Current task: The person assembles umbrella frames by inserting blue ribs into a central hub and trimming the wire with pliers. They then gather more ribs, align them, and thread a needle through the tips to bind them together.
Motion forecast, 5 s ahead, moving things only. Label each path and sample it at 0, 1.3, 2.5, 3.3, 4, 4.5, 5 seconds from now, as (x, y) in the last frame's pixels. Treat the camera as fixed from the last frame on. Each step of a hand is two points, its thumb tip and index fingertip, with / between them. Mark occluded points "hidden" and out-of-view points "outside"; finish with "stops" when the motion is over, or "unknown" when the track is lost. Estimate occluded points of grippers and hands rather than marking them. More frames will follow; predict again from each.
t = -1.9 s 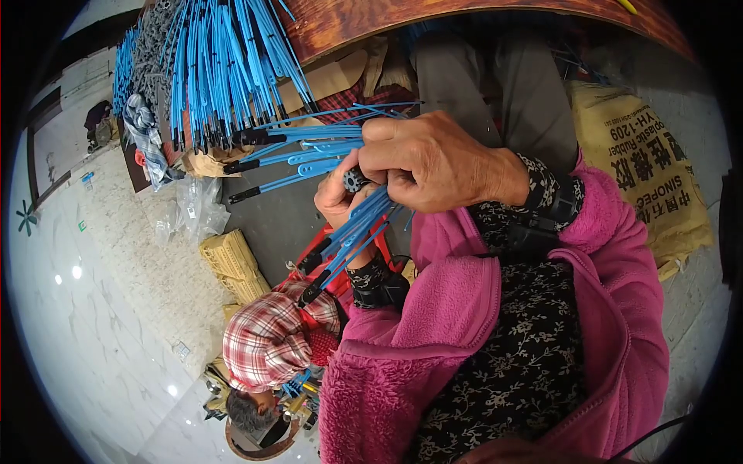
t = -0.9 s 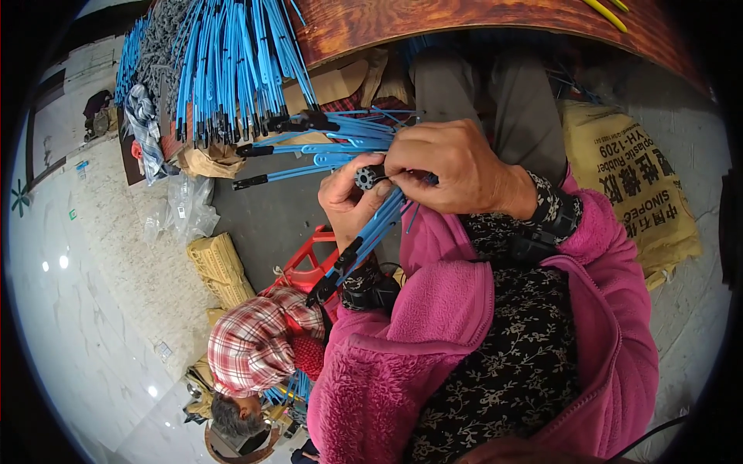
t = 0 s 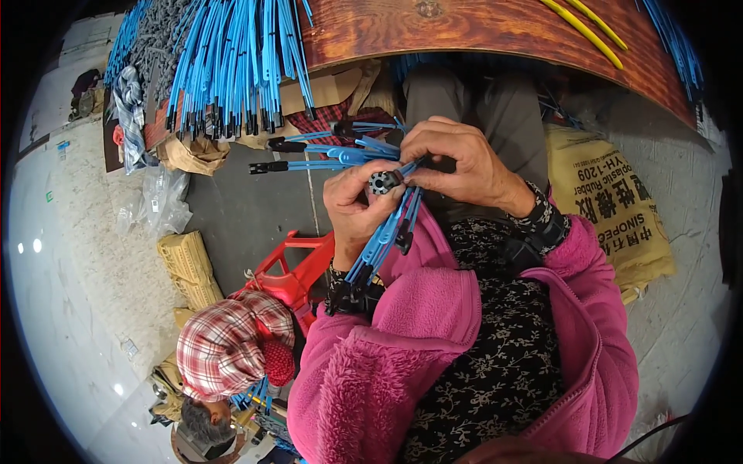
blue umbrella frame with gray hub: (380, 182) (402, 169) (419, 164) (415, 155) (415, 152) (420, 155) (419, 158)
left hand: (400, 184)/(390, 163) (418, 169)/(408, 158) (434, 168)/(428, 153) (430, 157)/(422, 146) (428, 151)/(423, 141) (434, 158)/(427, 148) (432, 161)/(425, 150)
right hand: (414, 179)/(411, 159) (427, 159)/(438, 142) (445, 168)/(452, 174) (459, 161)/(457, 152) (453, 157)/(457, 151) (449, 149)/(459, 148) (578, 24)/(583, 2)

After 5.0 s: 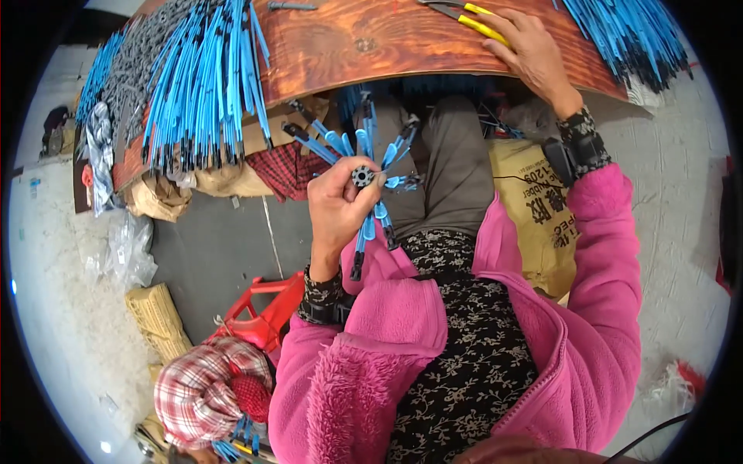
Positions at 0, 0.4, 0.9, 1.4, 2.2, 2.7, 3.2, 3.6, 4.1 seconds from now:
yellow-handled pliers: (477, 20) (485, 106) (448, 177) (446, 160) (440, 164) (408, 183) (413, 175) (417, 175) (426, 166)
left hand: (378, 178)/(370, 168) (377, 185)/(368, 174) (382, 184)/(374, 173) (388, 183)/(381, 171) (381, 188)/(376, 166) (374, 197)/(362, 174) (369, 191)/(353, 157) (374, 184)/(361, 158) (378, 182)/(361, 161)
right hand: (495, 36)/(498, 15) (495, 147)/(499, 152) (473, 196)/(471, 186) (486, 163)/(461, 149) (475, 174)/(477, 160) (418, 203)/(421, 192) (422, 195)/(428, 181) (426, 194)/(433, 177) (445, 183)/(453, 166)

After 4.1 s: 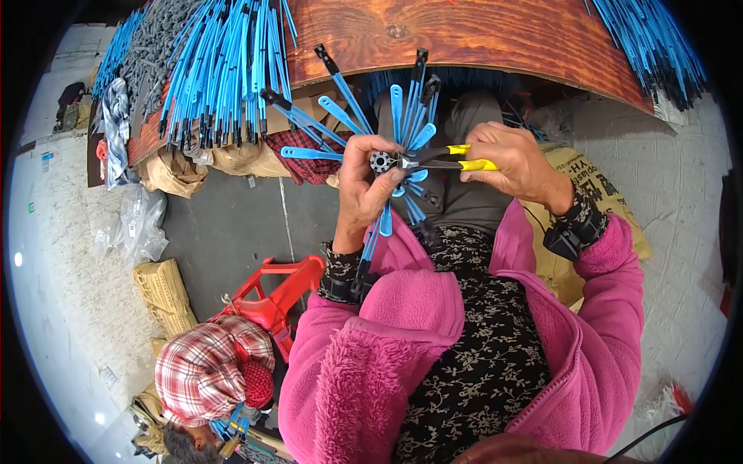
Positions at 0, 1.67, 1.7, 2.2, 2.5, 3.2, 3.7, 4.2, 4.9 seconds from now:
yellow-handled pliers: (453, 158) (468, 181) (468, 178) (454, 186) (459, 195) (447, 187) (459, 167) (463, 167) (484, 172)
left hand: (403, 170)/(387, 147) (413, 184)/(410, 152) (413, 184)/(410, 152) (403, 183)/(400, 151) (404, 190)/(403, 158) (397, 169)/(392, 142) (407, 170)/(404, 136) (410, 173)/(412, 142) (413, 179)/(417, 146)
right hand: (469, 177)/(478, 160) (494, 200)/(495, 166) (494, 196)/(497, 154) (488, 221)/(475, 176) (491, 234)/(471, 207) (478, 241)/(453, 180) (497, 182)/(470, 149) (504, 183)/(477, 164) (529, 189)/(496, 171)

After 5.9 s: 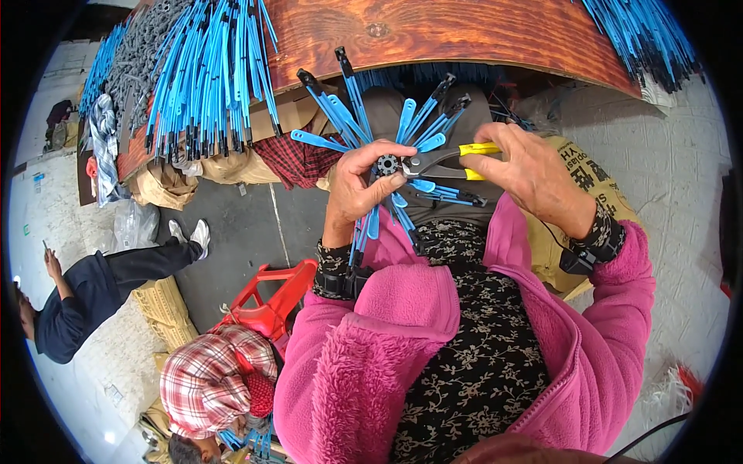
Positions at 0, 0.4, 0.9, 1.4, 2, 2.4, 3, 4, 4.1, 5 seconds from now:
blue umbrella frame with gray hub: (388, 164) (388, 163) (388, 161) (370, 166) (368, 175) (386, 164) (403, 158) (344, 62) (331, 51) (471, 11)
yellow-handled pliers: (463, 162) (463, 157) (463, 163) (435, 203) (433, 220) (465, 191) (475, 173) (524, 26) stops
right hand: (494, 172)/(475, 158) (493, 171)/(475, 156) (486, 175)/(483, 159) (445, 183)/(460, 221) (442, 205)/(444, 247) (466, 200)/(473, 204) (485, 191)/(496, 176) (429, 104)/(388, 39) (415, 116)/(372, 54) (537, 81)/(496, 54)

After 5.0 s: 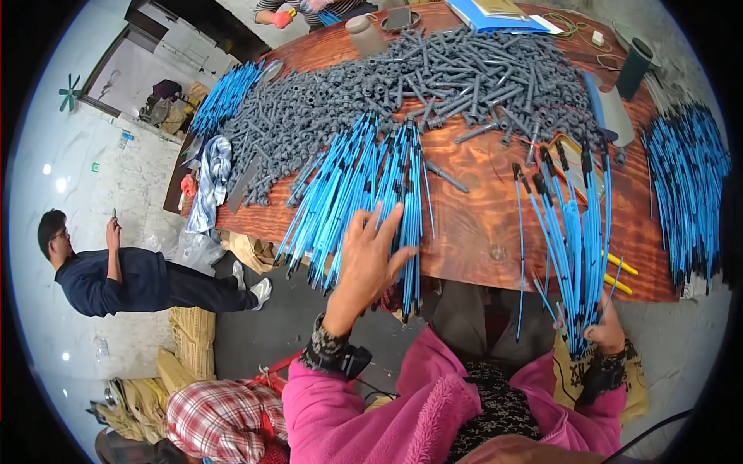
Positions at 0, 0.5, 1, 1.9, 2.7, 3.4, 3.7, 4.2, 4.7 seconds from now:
blue umbrella frame with gray hub: (571, 249) (567, 236) (579, 189) (358, 205) hidden hidden hidden hidden hidden
blue folding umbrella rib: hidden hidden hidden hidden hidden hidden hidden (634, 254) (625, 286)
left hand: (406, 248)/(395, 210) (313, 229)/(304, 208) (306, 222)/(302, 201) (307, 219)/(302, 200) (336, 275)/(335, 257) (600, 267)/(610, 230) (612, 225)/(594, 182) (611, 181)/(613, 181) (632, 215)/(632, 224)
right hand: (589, 332)/(574, 286) (585, 314)/(578, 270) (600, 286)/(601, 227) (378, 127)/(383, 110) (677, 250)/(684, 249) (681, 276)/(674, 283) (678, 247)/(676, 250) (610, 292)/(617, 284) (633, 316)/(624, 320)

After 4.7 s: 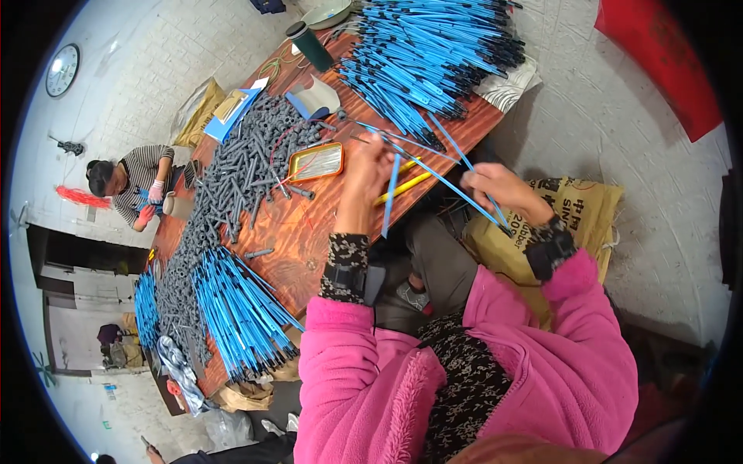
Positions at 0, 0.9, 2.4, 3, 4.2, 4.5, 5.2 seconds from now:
blue folding umbrella rib: (432, 172) (388, 193) (373, 235) (385, 222) (358, 240) (358, 231) (359, 230)
blue folding umbrella rib: hidden hidden hidden (391, 168) (365, 212) (364, 180) (360, 208)
left hand: (376, 133)/(384, 138) (342, 201)/(340, 186) (318, 204)/(331, 199) (327, 190)/(334, 181) (306, 203)/(307, 195) stops
right hand: (467, 177)/(471, 186) (453, 230)/(459, 228) (448, 93)/(457, 93) (446, 180)/(448, 178) (442, 228)/(440, 241) (444, 224)/(438, 237) (437, 230)/(437, 230)

